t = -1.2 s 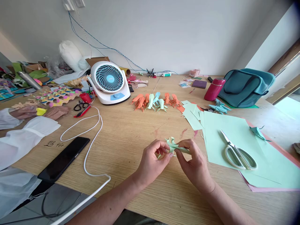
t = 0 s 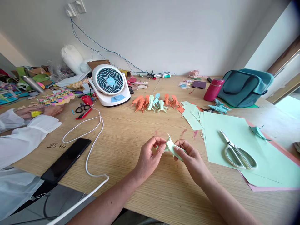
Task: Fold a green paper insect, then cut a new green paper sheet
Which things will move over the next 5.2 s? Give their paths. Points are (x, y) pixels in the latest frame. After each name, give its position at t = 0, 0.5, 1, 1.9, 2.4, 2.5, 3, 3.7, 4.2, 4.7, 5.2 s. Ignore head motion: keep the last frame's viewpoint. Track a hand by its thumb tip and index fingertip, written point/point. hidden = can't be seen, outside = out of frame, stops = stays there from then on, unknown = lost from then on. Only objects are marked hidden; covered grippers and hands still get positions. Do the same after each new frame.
green folded paper insect body: (174, 149) (174, 153) (175, 149) (174, 153) (175, 152) (179, 149) (185, 148) (183, 149) (182, 149) (179, 149) (178, 150)
green folded paper piece with legs: (161, 152) (161, 152) (161, 152) (161, 152) (161, 152) (161, 152) (165, 148) (165, 145) (165, 145) (166, 147) (168, 149)
left hand: (164, 144)/(166, 145) (169, 150)/(169, 152) (167, 146)/(164, 145) (167, 147)/(167, 145) (163, 143)/(164, 142) (161, 142)/(163, 140) (165, 150)/(167, 144) (167, 148)/(170, 140) (166, 148)/(170, 139) (165, 149)/(170, 141) (166, 151)/(174, 142)
right hand: (175, 146)/(175, 149) (174, 148)/(172, 152) (175, 147)/(175, 149) (170, 155)/(170, 150) (173, 154)/(171, 149) (175, 151)/(175, 147) (179, 149)/(179, 144) (177, 151)/(177, 145) (178, 150)/(176, 144) (179, 151)/(175, 146) (179, 153)/(173, 147)

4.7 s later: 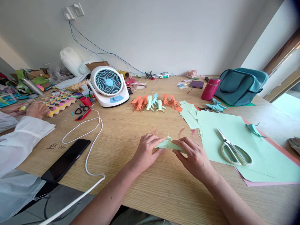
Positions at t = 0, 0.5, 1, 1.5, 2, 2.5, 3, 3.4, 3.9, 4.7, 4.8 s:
left hand: (162, 147)/(168, 139) (164, 149)/(171, 141) (165, 150)/(169, 144) (166, 150)/(169, 144) (164, 149)/(169, 144) (164, 151)/(169, 147) (165, 152)/(169, 146) (166, 152)/(169, 146) (164, 151)/(169, 146) (163, 149)/(167, 146) (163, 149)/(166, 145)
right hand: (176, 149)/(172, 144) (176, 151)/(171, 145) (174, 152)/(171, 146) (174, 151)/(171, 147) (173, 152)/(173, 147) (173, 153)/(169, 145) (173, 153)/(170, 148) (174, 153)/(171, 145) (173, 153)/(173, 150) (175, 149)/(176, 149) (177, 149)/(177, 147)

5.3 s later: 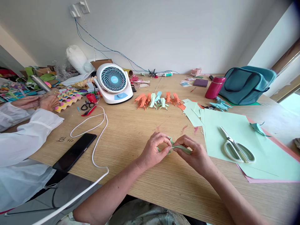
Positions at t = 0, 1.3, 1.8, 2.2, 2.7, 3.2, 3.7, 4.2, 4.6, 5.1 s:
green folded paper insect body: (181, 148) (182, 147) (182, 148) (179, 144) (178, 145) (175, 150) stops
green folded paper piece with legs: (162, 149) (170, 152) (170, 151) (167, 158) stops
left hand: (171, 147)/(172, 148) (172, 145)/(175, 145) (170, 145)/(171, 147) (165, 139)/(170, 133) (171, 143)/(170, 145) stops
right hand: (176, 148)/(175, 148) (176, 146)/(176, 149) (177, 147)/(174, 148) (178, 141)/(178, 142) (178, 142)/(178, 139) (174, 145)/(178, 141) (175, 147)/(173, 145) stops

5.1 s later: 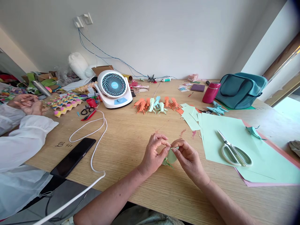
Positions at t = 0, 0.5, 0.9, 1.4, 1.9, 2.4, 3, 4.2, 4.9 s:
green folded paper insect body: (172, 155) (172, 155) (172, 155) (171, 155) (171, 155) (187, 147) (189, 147) (186, 142) (182, 146)
green folded paper piece with legs: (165, 162) (165, 162) (165, 162) (165, 162) (165, 162) (162, 158) (164, 153) (163, 142) (166, 145)
left hand: (169, 147)/(170, 148) (172, 148)/(172, 148) (172, 148)/(171, 149) (169, 145)/(167, 147) (163, 140)/(168, 143) (171, 164)/(169, 150) (166, 155)/(167, 155) (162, 145)/(164, 138) (169, 147)/(169, 138)
right hand: (174, 149)/(172, 149) (175, 149)/(174, 150) (174, 148)/(174, 150) (171, 150)/(174, 142) (170, 150)/(174, 137) (186, 140)/(188, 129) (188, 138)/(189, 133) (181, 146)/(184, 139) (177, 147)/(180, 140)

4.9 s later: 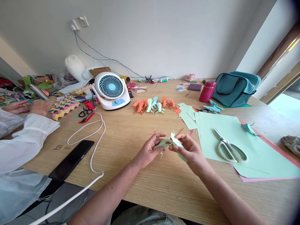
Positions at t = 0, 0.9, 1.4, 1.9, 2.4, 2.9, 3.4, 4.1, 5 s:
green folded paper insect body: (178, 145) (176, 143) (176, 145) (178, 149) (178, 153) (174, 155) (174, 152) (176, 147) (175, 149)
green folded paper piece with legs: (162, 144) (162, 147) (163, 148) (160, 149) (160, 151) (159, 150) (158, 149) (158, 143) (158, 144)
left hand: (166, 147)/(166, 137) (170, 150)/(166, 140) (172, 153)/(165, 145) (168, 153)/(166, 141) (168, 157)/(168, 143) (169, 154)/(173, 149) (165, 156)/(163, 148) (164, 147)/(165, 139) (163, 149)/(164, 142)
right hand: (174, 146)/(176, 139) (173, 146)/(176, 140) (172, 148)/(174, 141) (175, 153)/(174, 146) (175, 157)/(171, 152) (170, 160)/(167, 153) (170, 155)/(169, 149) (172, 149)/(170, 145) (171, 151)/(169, 147)

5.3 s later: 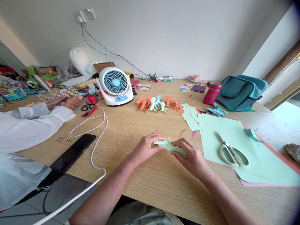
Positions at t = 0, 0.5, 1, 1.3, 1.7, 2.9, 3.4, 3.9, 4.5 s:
green folded paper insect body: (176, 149) (176, 150) (175, 150) (175, 150) (175, 149) (173, 150) stops

